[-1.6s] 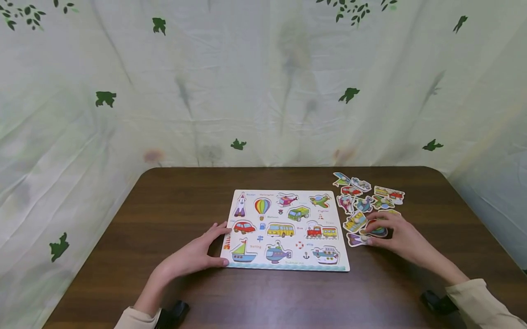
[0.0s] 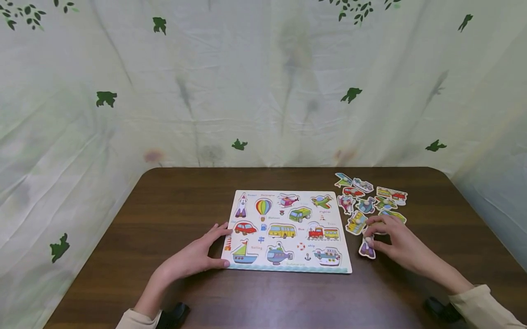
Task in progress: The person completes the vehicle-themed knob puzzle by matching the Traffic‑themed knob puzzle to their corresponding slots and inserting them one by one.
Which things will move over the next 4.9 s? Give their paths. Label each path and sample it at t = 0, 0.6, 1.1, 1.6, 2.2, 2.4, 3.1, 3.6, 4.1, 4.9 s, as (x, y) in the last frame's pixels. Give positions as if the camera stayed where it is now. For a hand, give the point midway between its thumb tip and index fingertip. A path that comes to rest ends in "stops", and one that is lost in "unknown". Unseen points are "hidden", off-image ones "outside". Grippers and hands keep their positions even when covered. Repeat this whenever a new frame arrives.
purple and white rocket puzzle piece: (368, 246) (359, 236) (349, 229) (334, 223) (314, 215) (307, 214) (286, 206) (270, 203) (254, 204) (240, 207)
right hand: (359, 242) (347, 234) (339, 228) (324, 221) (302, 215) (296, 213) (275, 205) (260, 203) (244, 203) (232, 204)

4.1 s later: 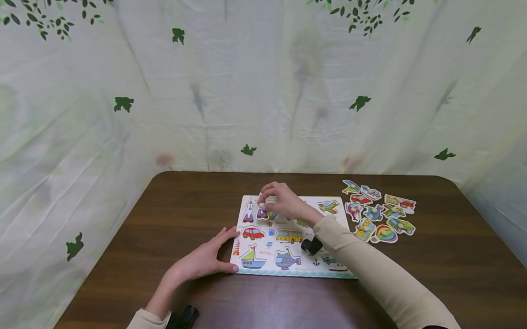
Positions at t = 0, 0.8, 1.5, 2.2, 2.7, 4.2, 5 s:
purple and white rocket puzzle piece: (263, 207) (249, 210) stops
right hand: (253, 207) (240, 207) (240, 209) (244, 204) (255, 202) (313, 195) (340, 201)

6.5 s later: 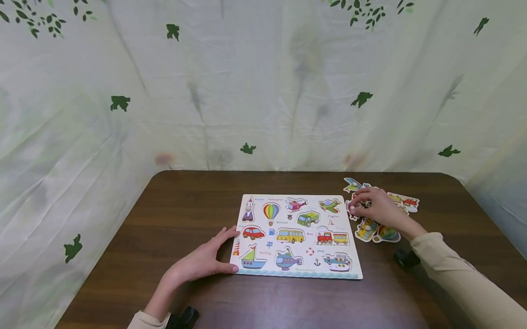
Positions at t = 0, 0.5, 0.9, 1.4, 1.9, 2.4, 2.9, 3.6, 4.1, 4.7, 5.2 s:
pink helicopter puzzle piece: (354, 209) (354, 209) (354, 208) (353, 205) (344, 205) (333, 201) (319, 201) (306, 202) (299, 204) stops
right hand: (342, 209) (344, 209) (346, 208) (347, 206) (337, 205) (326, 203) (312, 202) (299, 203) (291, 205) stops

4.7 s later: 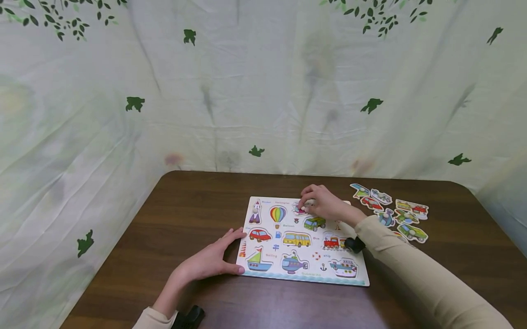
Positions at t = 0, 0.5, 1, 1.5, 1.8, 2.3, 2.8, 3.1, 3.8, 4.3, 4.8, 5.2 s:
right hand: (294, 209) (295, 209) (303, 203) (321, 201) (331, 203) (346, 212) (355, 225) (362, 229) (366, 236) stops

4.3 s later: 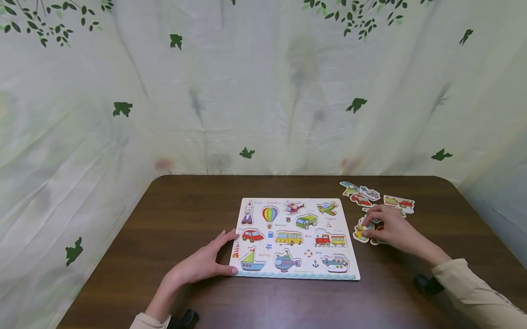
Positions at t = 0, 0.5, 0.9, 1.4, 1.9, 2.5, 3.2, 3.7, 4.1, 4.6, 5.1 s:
yellow bus puzzle piece: (363, 230) (363, 230) (361, 229) (357, 228) (350, 228) (336, 228) (323, 228) (310, 232) (300, 234) (290, 238) (288, 237)
right hand: (355, 232) (356, 230) (355, 229) (350, 227) (342, 226) (328, 226) (315, 227) (302, 230) (293, 233) (282, 235) (280, 237)

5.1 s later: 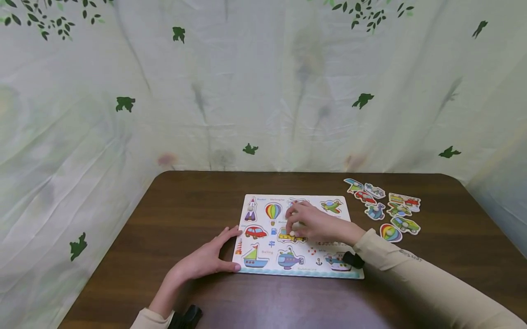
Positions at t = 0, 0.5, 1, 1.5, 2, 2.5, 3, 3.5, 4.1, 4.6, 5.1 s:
right hand: (283, 234) (284, 233) (300, 227) (317, 222) (339, 218) (356, 215) (369, 214) stops

